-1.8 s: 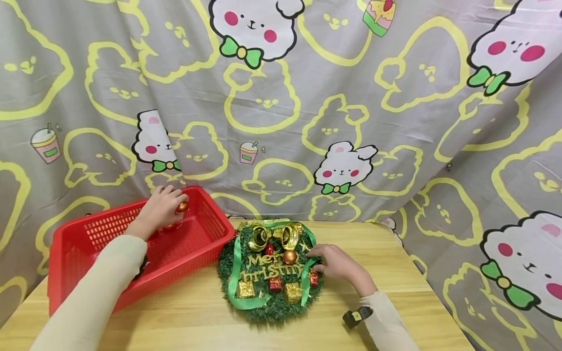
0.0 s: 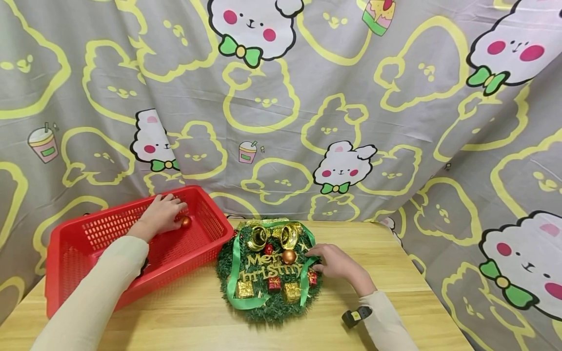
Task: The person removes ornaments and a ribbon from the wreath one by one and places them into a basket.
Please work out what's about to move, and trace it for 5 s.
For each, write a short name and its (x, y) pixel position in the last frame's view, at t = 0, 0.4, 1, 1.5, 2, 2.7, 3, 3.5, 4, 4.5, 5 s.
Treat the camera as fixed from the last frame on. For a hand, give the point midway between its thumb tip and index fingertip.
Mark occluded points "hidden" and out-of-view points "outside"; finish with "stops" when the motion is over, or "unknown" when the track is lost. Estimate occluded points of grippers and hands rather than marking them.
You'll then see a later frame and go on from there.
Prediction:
left hand: (182, 218) (182, 216) (183, 201) (196, 184) (232, 186) (275, 217) (288, 232) (296, 249) (293, 258) stops

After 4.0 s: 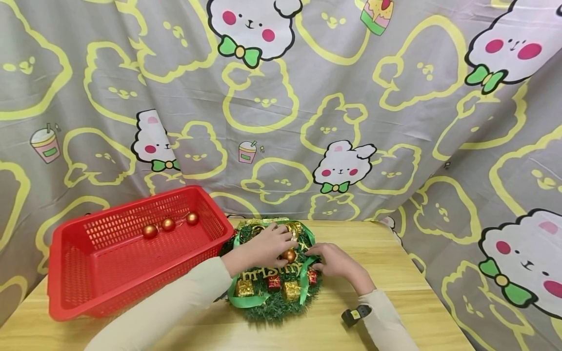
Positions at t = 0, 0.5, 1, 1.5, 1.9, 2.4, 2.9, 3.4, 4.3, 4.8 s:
gold ball ornament: (289, 255) (290, 256) (290, 256) (290, 257) (290, 255) (284, 248) (265, 229) (245, 216) (207, 200) (191, 200)
left hand: (293, 257) (293, 260) (293, 260) (293, 261) (293, 260) (287, 251) (268, 233) (248, 221) (207, 204) (191, 202)

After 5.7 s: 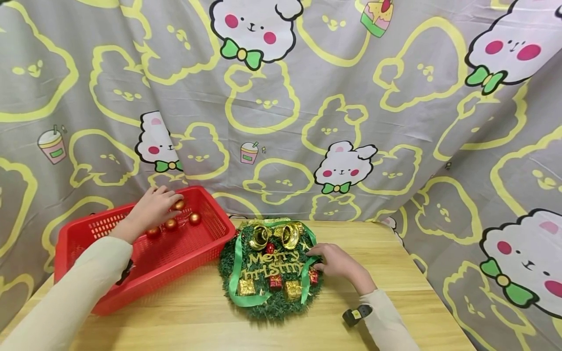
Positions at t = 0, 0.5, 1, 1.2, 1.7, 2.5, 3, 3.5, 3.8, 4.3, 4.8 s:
gold ball ornament: (178, 205) (181, 208) (183, 212) (183, 213) (181, 216) (180, 220) (183, 226) stops
left hand: (178, 208) (182, 211) (183, 214) (183, 215) (182, 218) (181, 221) (181, 223) (180, 221) (178, 218) (181, 212) (192, 206)

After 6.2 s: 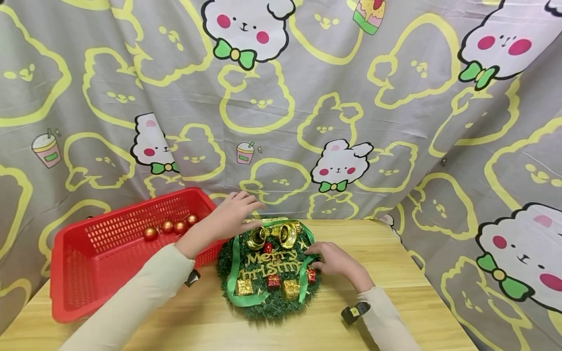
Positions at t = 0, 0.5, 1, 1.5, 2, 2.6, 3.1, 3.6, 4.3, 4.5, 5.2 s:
left hand: (264, 218) (278, 237) (270, 250) stops

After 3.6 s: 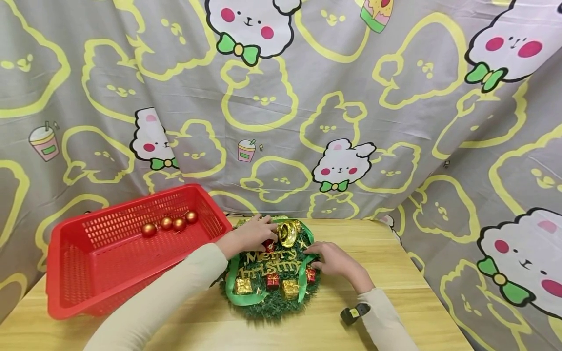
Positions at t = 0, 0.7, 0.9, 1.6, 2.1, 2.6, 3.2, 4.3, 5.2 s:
red ball ornament: (268, 244) (268, 244) (269, 245) (269, 247) (270, 244) (268, 238) (261, 234) (230, 212) (195, 207)
left hand: (271, 250) (272, 250) (272, 250) (271, 251) (272, 249) (271, 244) (265, 239) (231, 216) (198, 211)

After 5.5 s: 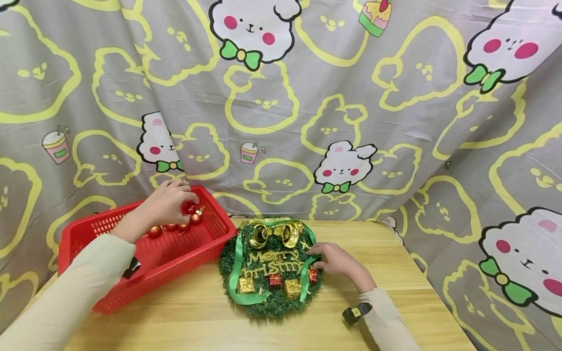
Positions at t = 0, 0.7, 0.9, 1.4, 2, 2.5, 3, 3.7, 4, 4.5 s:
red ball ornament: (188, 208) (165, 215) (160, 218) (149, 222) (144, 228) (142, 231) (141, 234) (147, 242) stops
left hand: (190, 212) (168, 222) (162, 224) (152, 226) (146, 229) (143, 232) (144, 232) (148, 228) (153, 223) (163, 211)

